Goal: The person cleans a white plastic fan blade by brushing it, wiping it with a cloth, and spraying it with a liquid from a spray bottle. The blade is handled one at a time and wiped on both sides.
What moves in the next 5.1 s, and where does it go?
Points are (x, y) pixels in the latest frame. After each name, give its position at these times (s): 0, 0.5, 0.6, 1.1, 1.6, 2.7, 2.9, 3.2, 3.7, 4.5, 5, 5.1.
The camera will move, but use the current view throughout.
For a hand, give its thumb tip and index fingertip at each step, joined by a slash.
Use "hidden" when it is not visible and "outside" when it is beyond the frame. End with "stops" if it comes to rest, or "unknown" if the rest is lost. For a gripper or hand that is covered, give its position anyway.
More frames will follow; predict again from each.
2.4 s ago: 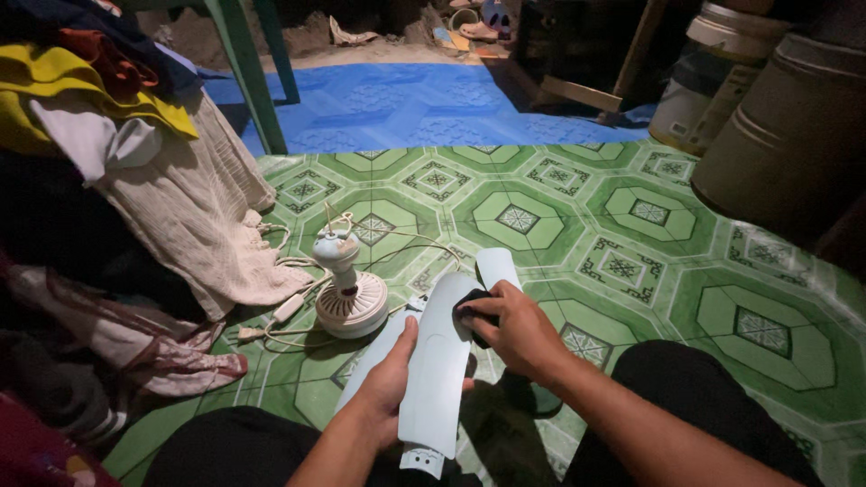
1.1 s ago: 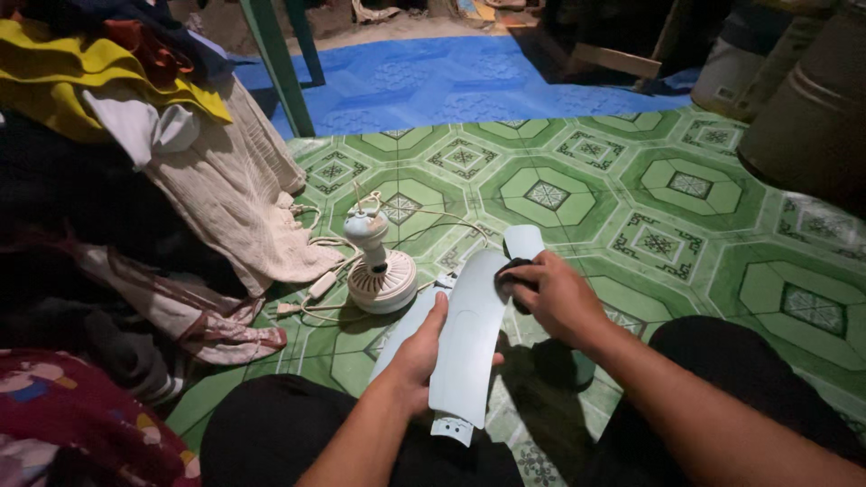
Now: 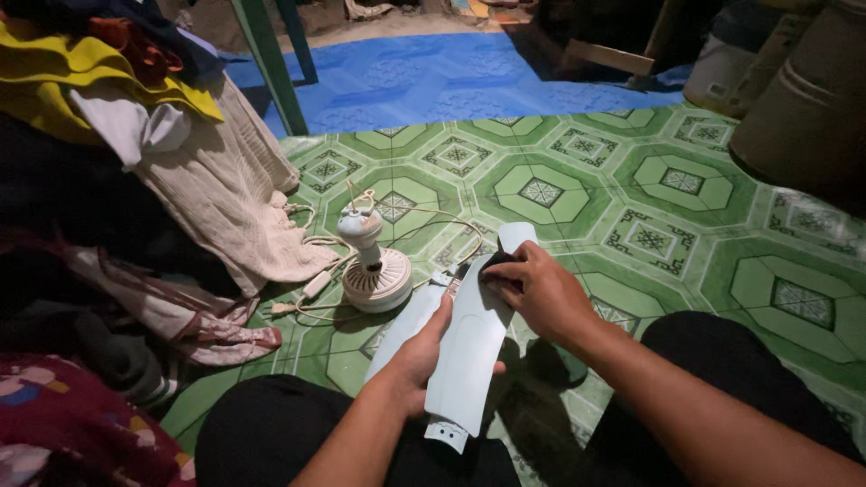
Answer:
white plastic fan blade: (470, 349) (472, 345) (466, 343) (439, 328) (434, 318) (440, 321) (441, 325) (445, 326) stops
black cloth: (497, 271) (517, 260) (498, 270) (463, 314) (440, 336) (449, 319) (458, 309) (467, 307) (511, 287) (504, 303) (501, 316) (501, 315)
left hand: (443, 295)/(492, 322) (443, 294)/(492, 320) (439, 295)/(489, 320) (405, 291)/(454, 293) (399, 295)/(450, 298) (403, 293)/(456, 299) (405, 291)/(456, 295) (411, 290)/(462, 302) (446, 328)/(452, 311) stops
right hand: (498, 290)/(489, 274) (505, 280)/(501, 264) (496, 294)/(484, 279) (467, 341)/(451, 327) (453, 363)/(435, 349) (455, 350)/(436, 336) (463, 341)/(443, 323) (468, 331)/(455, 314) (504, 298)/(503, 285) (502, 313)/(498, 306) (495, 322)/(498, 312) (495, 314)/(498, 309)

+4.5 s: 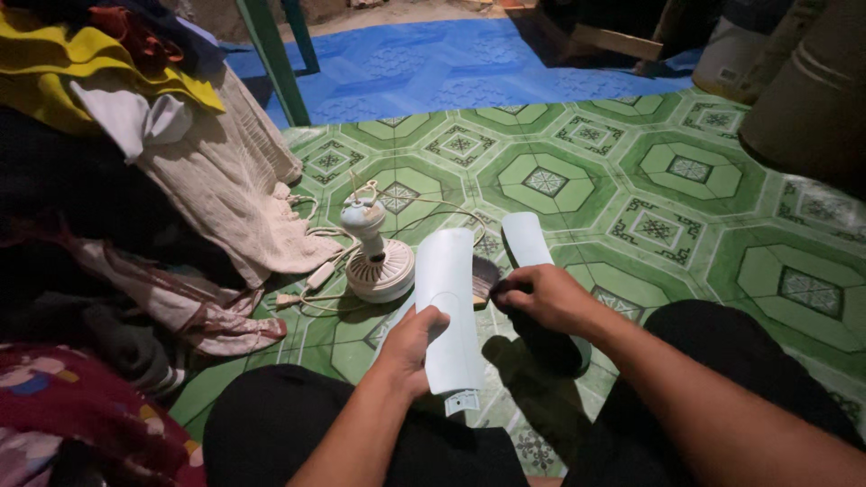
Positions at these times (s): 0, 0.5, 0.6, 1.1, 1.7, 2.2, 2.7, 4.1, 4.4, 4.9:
white plastic fan blade: (448, 317) (448, 317) (448, 317) (451, 318) (458, 321) (468, 247) (481, 166) (495, 45) outside outside
black cloth: (506, 292) (502, 305) (502, 304) (509, 290) (502, 298) (514, 280) (523, 171) (517, 33) outside outside
left hand: (445, 317)/(452, 299) (446, 319)/(453, 299) (446, 319)/(453, 299) (448, 320)/(455, 299) (450, 314)/(460, 304) (462, 253)/(469, 235) (478, 171)/(487, 150) (500, 49)/(497, 38) outside outside
right hand: (504, 303)/(500, 295) (497, 311)/(499, 301) (497, 304)/(499, 298) (503, 294)/(507, 291) (489, 314)/(489, 296) (498, 294)/(497, 278) (514, 159)/(510, 143) (517, 47)/(505, 24) outside outside

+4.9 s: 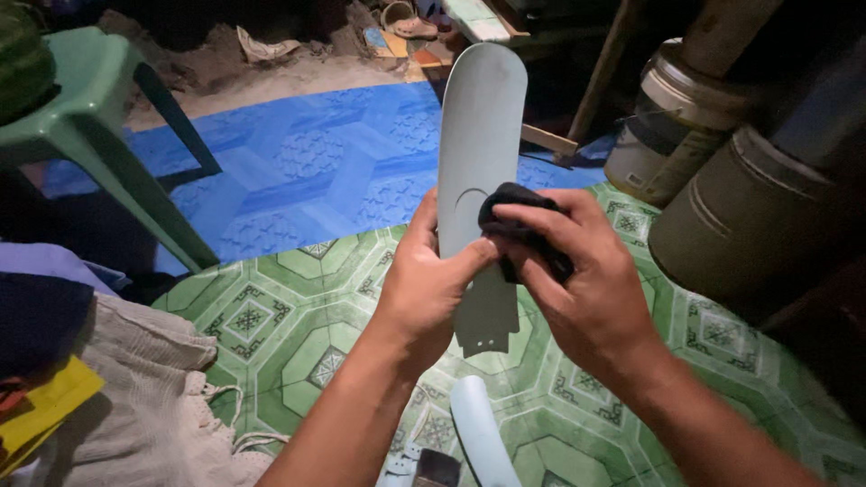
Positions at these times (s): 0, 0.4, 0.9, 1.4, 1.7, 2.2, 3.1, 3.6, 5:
white plastic fan blade: (478, 203) (539, 173) (669, 177) (736, 282) (773, 296) outside outside outside outside
black cloth: (522, 227) (591, 203) (731, 212) outside outside outside outside outside outside
left hand: (494, 246)/(484, 195) (557, 218)/(546, 164) (670, 194)/(671, 170) (721, 276)/(743, 264) (760, 292)/(782, 267) outside outside outside outside
right hand: (510, 256)/(504, 216) (574, 224)/(575, 179) (712, 216)/(724, 168) outside outside outside outside outside outside

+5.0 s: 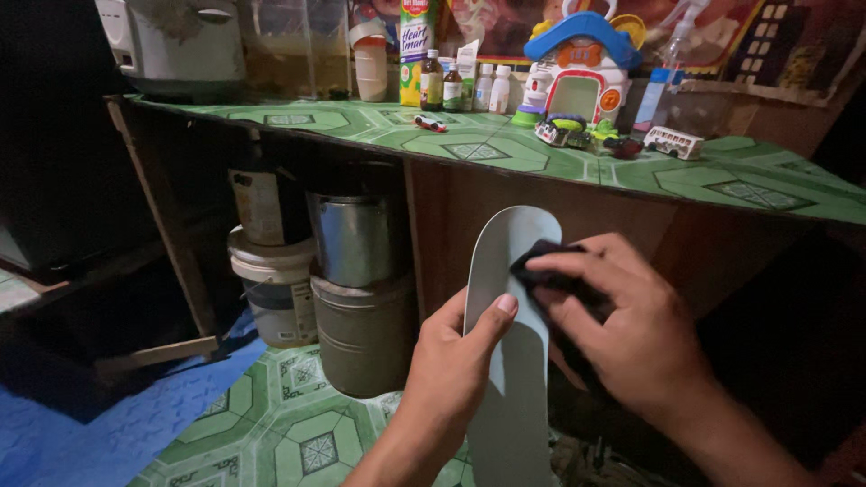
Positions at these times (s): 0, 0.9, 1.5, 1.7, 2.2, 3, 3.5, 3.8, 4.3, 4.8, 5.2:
white plastic fan blade: (516, 349) (532, 349) (541, 333) (546, 332) (551, 332) (544, 322) (537, 311) (547, 313) (551, 312) (553, 315) (561, 312)
black cloth: (558, 284) (562, 277) (605, 270) (590, 266) (581, 264) (586, 272) (618, 259) (625, 253) (593, 255) (596, 257) (605, 260)
left hand: (506, 300)/(521, 307) (551, 306)/(541, 271) (547, 295)/(544, 265) (551, 286)/(551, 261) (581, 305)/(564, 259) (568, 284)/(556, 251) (543, 272)/(540, 252) (556, 274)/(559, 246) (573, 265)/(565, 245) (573, 271)/(564, 253) (583, 271)/(575, 255)
right hand: (555, 300)/(543, 267) (550, 284)/(541, 247) (586, 258)/(585, 227) (588, 266)/(586, 238) (570, 277)/(563, 246) (574, 265)/(568, 231) (612, 224)/(611, 193) (610, 213)/(613, 184) (619, 202)/(607, 185) (657, 147)/(654, 136) (654, 101)/(654, 93)

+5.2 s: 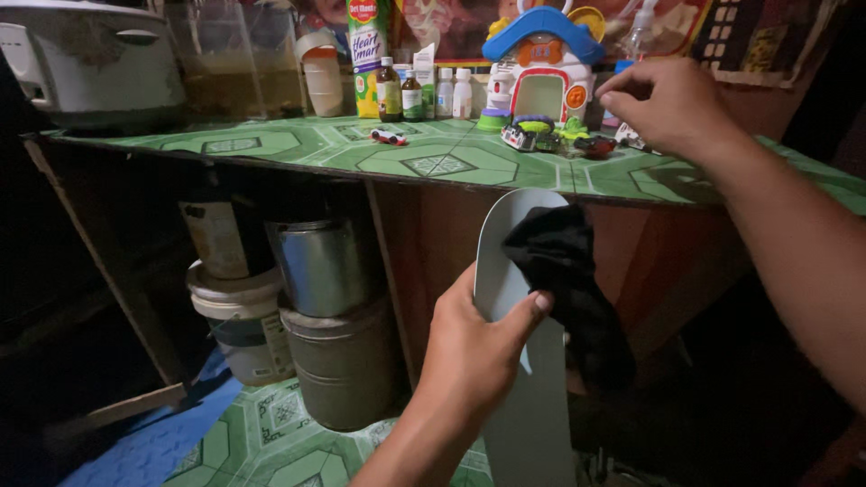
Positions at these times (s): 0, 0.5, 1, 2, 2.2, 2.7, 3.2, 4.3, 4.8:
white plastic fan blade: (528, 344) (504, 332) (499, 323) (486, 332) (486, 331) (475, 344) (409, 392) outside outside
black cloth: (568, 281) (542, 272) (540, 266) (525, 275) (523, 272) (511, 279) (438, 320) outside outside
clear spray bottle with blue label: (628, 68) (628, 68) (594, 77) (581, 56) (568, 55) (495, 91) (489, 238) (211, 478) outside
left hand: (545, 296)/(536, 278) (522, 286)/(517, 271) (515, 280)/(508, 268) (503, 292)/(495, 277) (502, 290)/(496, 271) (487, 295)/(480, 281) (418, 340)/(413, 328) outside outside
right hand: (604, 101)/(604, 91) (589, 120)/(600, 101) (572, 118)/(588, 70) (567, 98)/(583, 47) (561, 82)/(570, 37) (601, 92)/(594, 65) (557, 253)/(548, 222) (267, 485)/(270, 406) outside

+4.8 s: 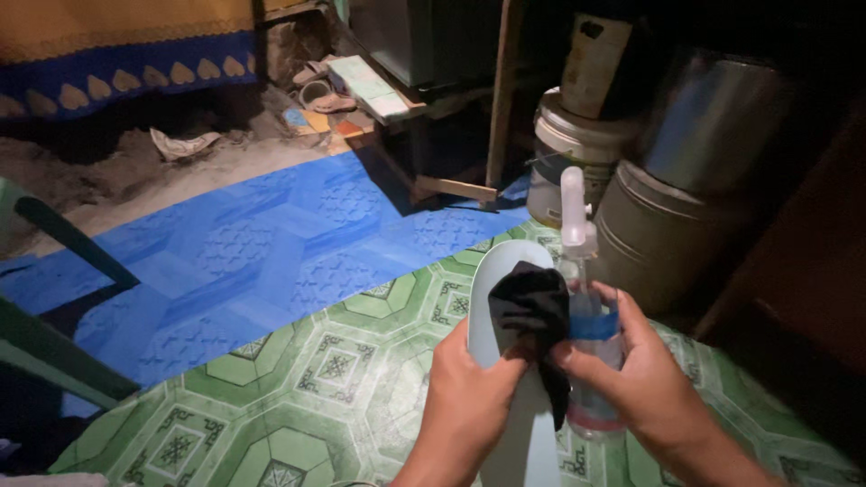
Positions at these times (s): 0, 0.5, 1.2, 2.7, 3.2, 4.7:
white plastic fan blade: (520, 376) (431, 413) outside outside outside outside
black cloth: (534, 322) (398, 413) outside outside outside outside
clear spray bottle with blue label: (591, 325) (505, 337) outside outside outside outside
left hand: (531, 346)/(525, 326) (438, 396)/(433, 374) outside outside outside outside
right hand: (559, 350)/(578, 295) (473, 383)/(493, 304) outside/(448, 475) outside outside outside

